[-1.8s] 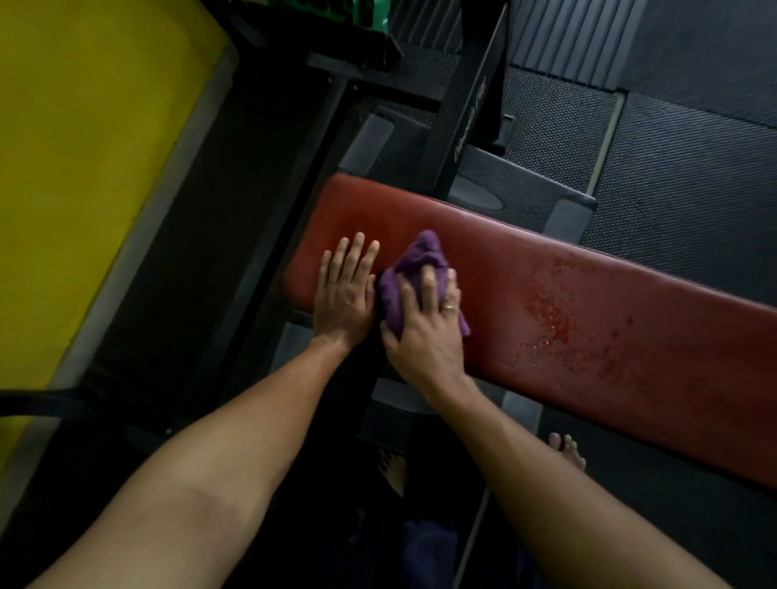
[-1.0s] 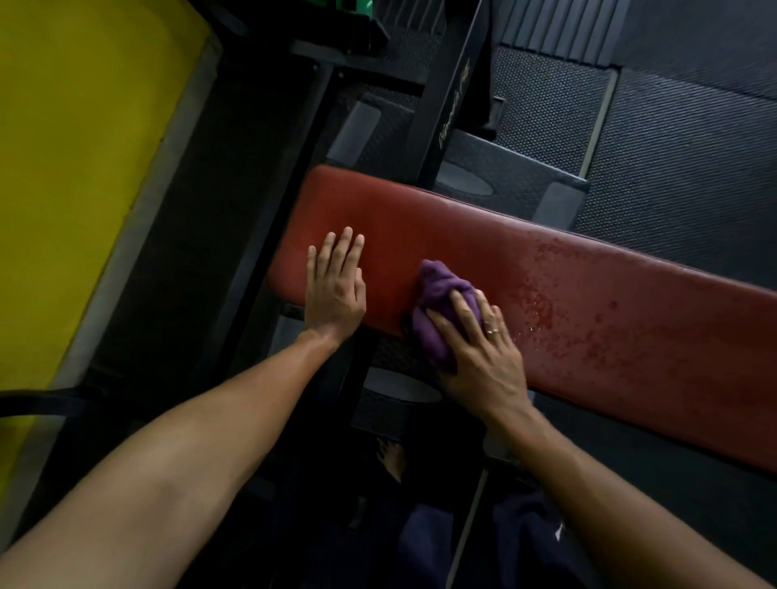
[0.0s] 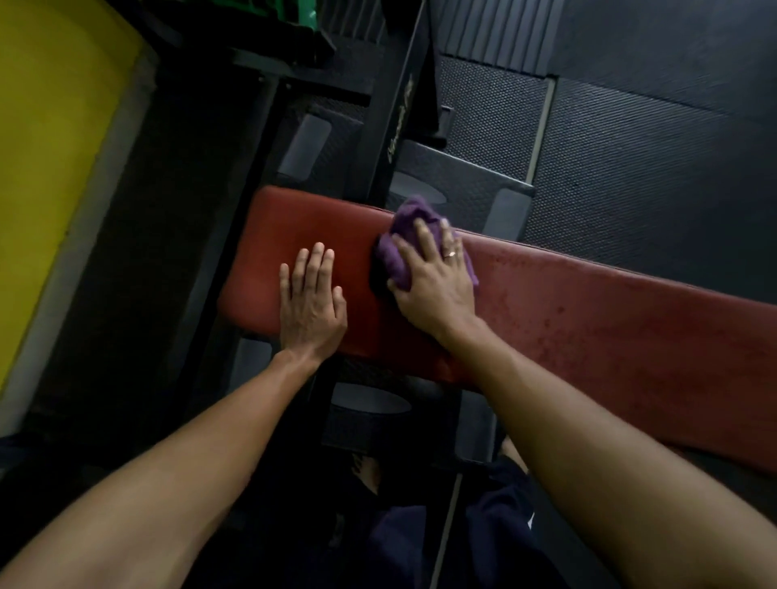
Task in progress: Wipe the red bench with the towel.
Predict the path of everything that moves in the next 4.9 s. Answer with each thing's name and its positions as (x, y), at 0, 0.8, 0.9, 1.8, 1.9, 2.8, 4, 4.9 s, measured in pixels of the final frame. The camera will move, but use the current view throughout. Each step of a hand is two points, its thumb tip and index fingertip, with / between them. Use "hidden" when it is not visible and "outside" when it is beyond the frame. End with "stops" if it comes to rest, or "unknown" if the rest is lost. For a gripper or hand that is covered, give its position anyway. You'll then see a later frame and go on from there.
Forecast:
purple towel: (416, 242) (509, 266) (509, 256) (454, 229) (507, 244) (496, 290) (513, 391) (590, 348)
left hand: (335, 290)/(325, 252) (426, 272)/(419, 234) (432, 273)/(422, 233) (423, 271)/(417, 233) (422, 274)/(419, 231) (421, 275)/(418, 233) (429, 316)/(433, 275) (504, 279)/(516, 247)
right hand: (399, 293)/(402, 245) (499, 306)/(508, 248) (496, 290)/(508, 231) (456, 263)/(458, 219) (500, 275)/(503, 232) (453, 323)/(480, 286) (514, 359)/(543, 413) (536, 338)/(577, 318)

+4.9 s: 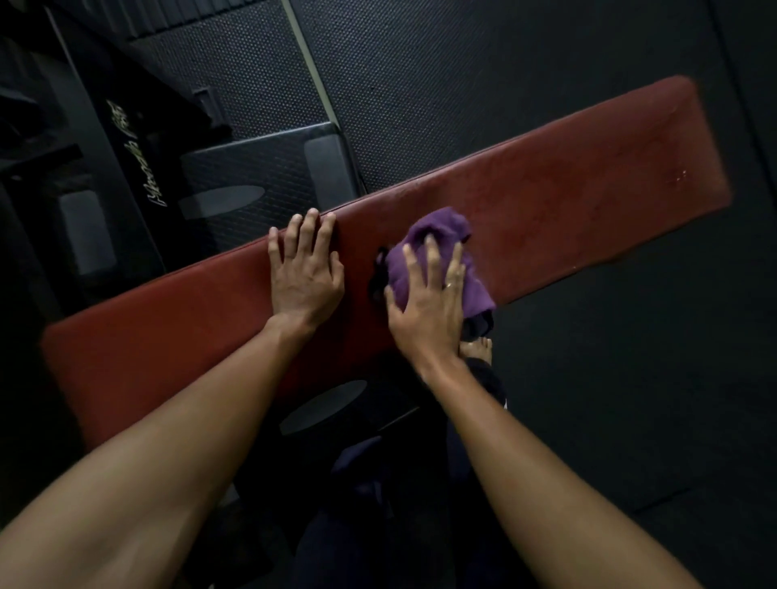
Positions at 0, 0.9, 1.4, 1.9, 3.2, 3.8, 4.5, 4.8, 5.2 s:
purple towel: (435, 265) (431, 185) (416, 181) (432, 186) (550, 268) (564, 255) (524, 158) (535, 136) (516, 141)
left hand: (332, 256)/(324, 218) (353, 220)/(347, 194) (353, 220)/(345, 196) (357, 217)/(349, 192) (443, 191)/(456, 151) stops
right hand: (390, 287)/(411, 246) (391, 219)/(398, 181) (376, 193)/(394, 184) (402, 223)/(412, 189) (516, 261)/(565, 267) (531, 237)/(583, 254) (479, 176)/(499, 145) (521, 165)/(531, 134) (506, 181)/(514, 142)

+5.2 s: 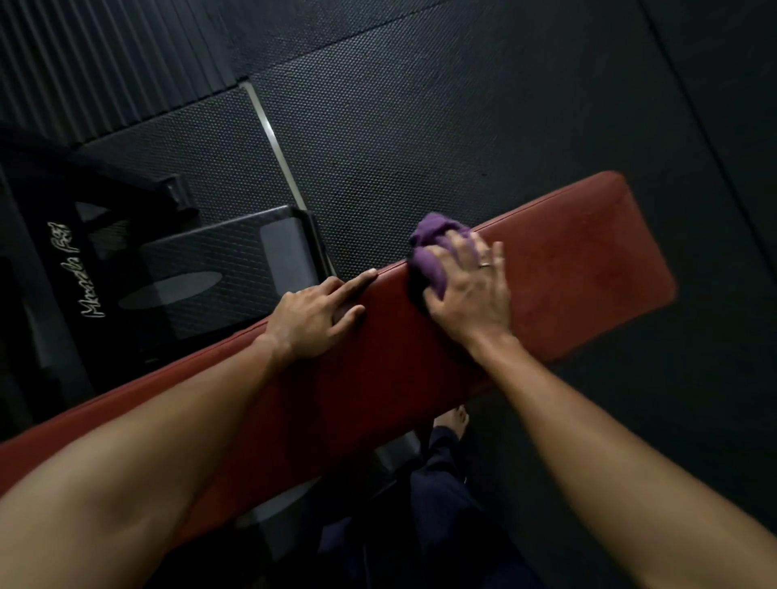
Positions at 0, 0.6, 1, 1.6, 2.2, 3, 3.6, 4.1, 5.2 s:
purple towel: (438, 251) (555, 273) (523, 323) (581, 320) (580, 280) (537, 215) (579, 179) (629, 223) (679, 288)
left hand: (361, 306)/(371, 265) (442, 273)/(452, 234) (445, 269)/(458, 230) (500, 245)/(504, 207) (497, 245)/(497, 206) (490, 246)/(483, 216) (496, 243)/(494, 206) (542, 221)/(551, 184) (579, 202)/(589, 167)
right hand: (430, 291)/(437, 251) (527, 303)/(551, 266) (502, 360)/(518, 319) (531, 314)/(588, 314) (554, 313)/(571, 267) (508, 238)/(506, 213) (567, 187)/(574, 181) (591, 246)/(632, 212) (671, 269)/(688, 300)

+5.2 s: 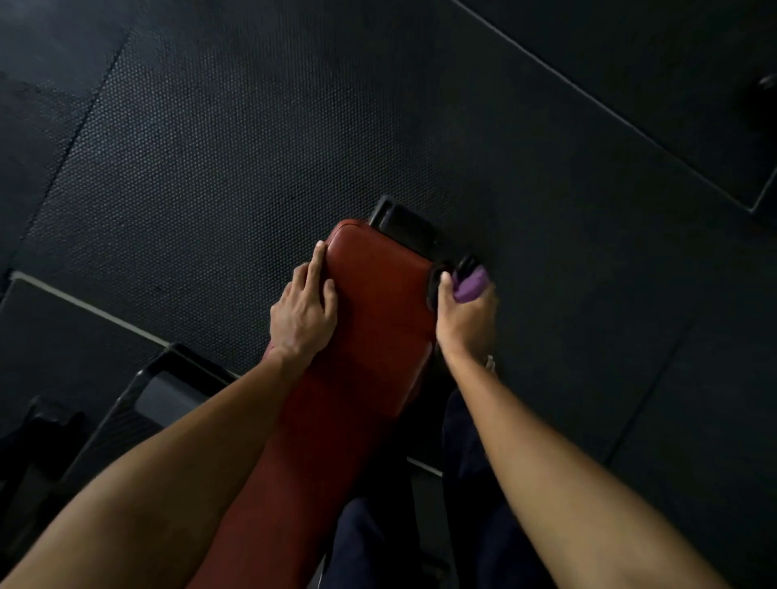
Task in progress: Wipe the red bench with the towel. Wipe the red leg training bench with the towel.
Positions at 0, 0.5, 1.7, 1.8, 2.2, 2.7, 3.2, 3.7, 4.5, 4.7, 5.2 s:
purple towel: (466, 281) (461, 288) (532, 223) (541, 175) outside outside hidden hidden hidden hidden hidden
left hand: (329, 281)/(316, 242) (330, 282)/(318, 245) (393, 279)/(365, 241) (399, 255)/(356, 221) (452, 45)/(348, 36) outside unknown
right hand: (446, 276)/(483, 278) (437, 281)/(478, 286) (529, 282)/(530, 186) (545, 243)/(543, 138) outside unknown

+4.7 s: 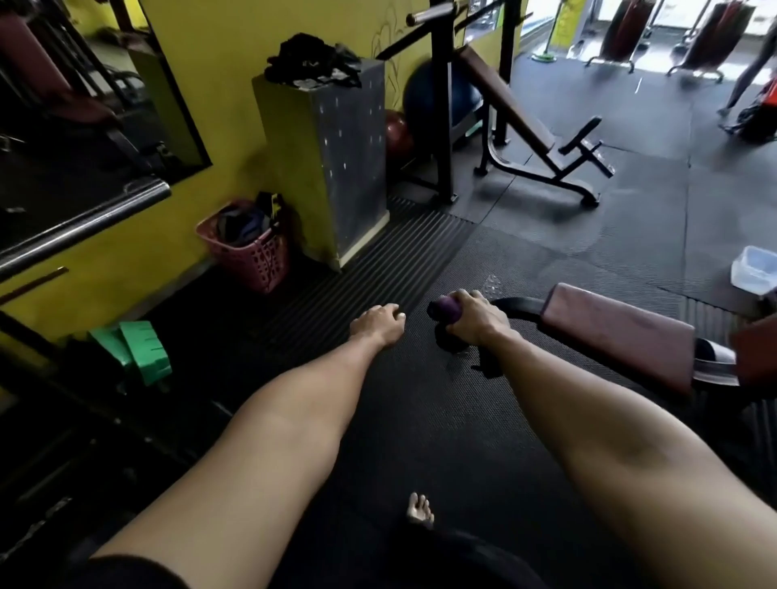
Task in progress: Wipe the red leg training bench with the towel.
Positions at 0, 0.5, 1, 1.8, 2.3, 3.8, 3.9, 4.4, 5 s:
purple towel: (446, 311) (458, 212) (469, 165) (542, 116) (604, 107) outside outside outside outside
left hand: (402, 309)/(395, 301) (423, 207)/(418, 206) (442, 153)/(440, 157) (525, 105)/(526, 113) (584, 95)/(588, 108) outside outside outside outside
right hand: (447, 324)/(450, 297) (454, 224)/(462, 206) (461, 169)/(476, 160) (533, 118)/(550, 115) (589, 113)/(608, 109) outside outside outside outside

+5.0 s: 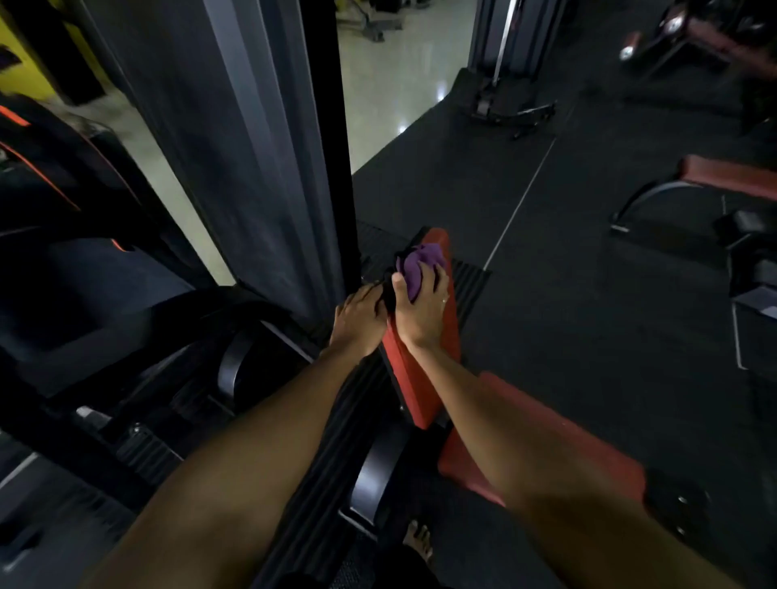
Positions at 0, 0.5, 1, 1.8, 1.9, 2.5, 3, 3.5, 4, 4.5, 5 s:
purple towel: (418, 268) (436, 226) (441, 230) (451, 275) (455, 299) (456, 291) (457, 298) (444, 318) (424, 327) (413, 313) (416, 317)
left hand: (380, 298)/(384, 283) (398, 278)/(406, 258) (404, 276)/(411, 253) (419, 262)/(422, 238) (420, 261)/(422, 237) (420, 262)/(422, 238) (419, 262)/(422, 239) (419, 263)/(421, 241) (417, 263)/(419, 243) (403, 276)/(410, 259) (404, 275)/(411, 259)
right hand: (397, 275)/(421, 267) (425, 231)/(438, 222) (421, 232)/(438, 223) (436, 280)/(451, 274) (445, 289)/(449, 289) (456, 267)/(448, 270) (451, 290)/(453, 286) (431, 318)/(437, 308) (419, 329)/(429, 317) (400, 317)/(412, 304) (393, 329)/(419, 308)

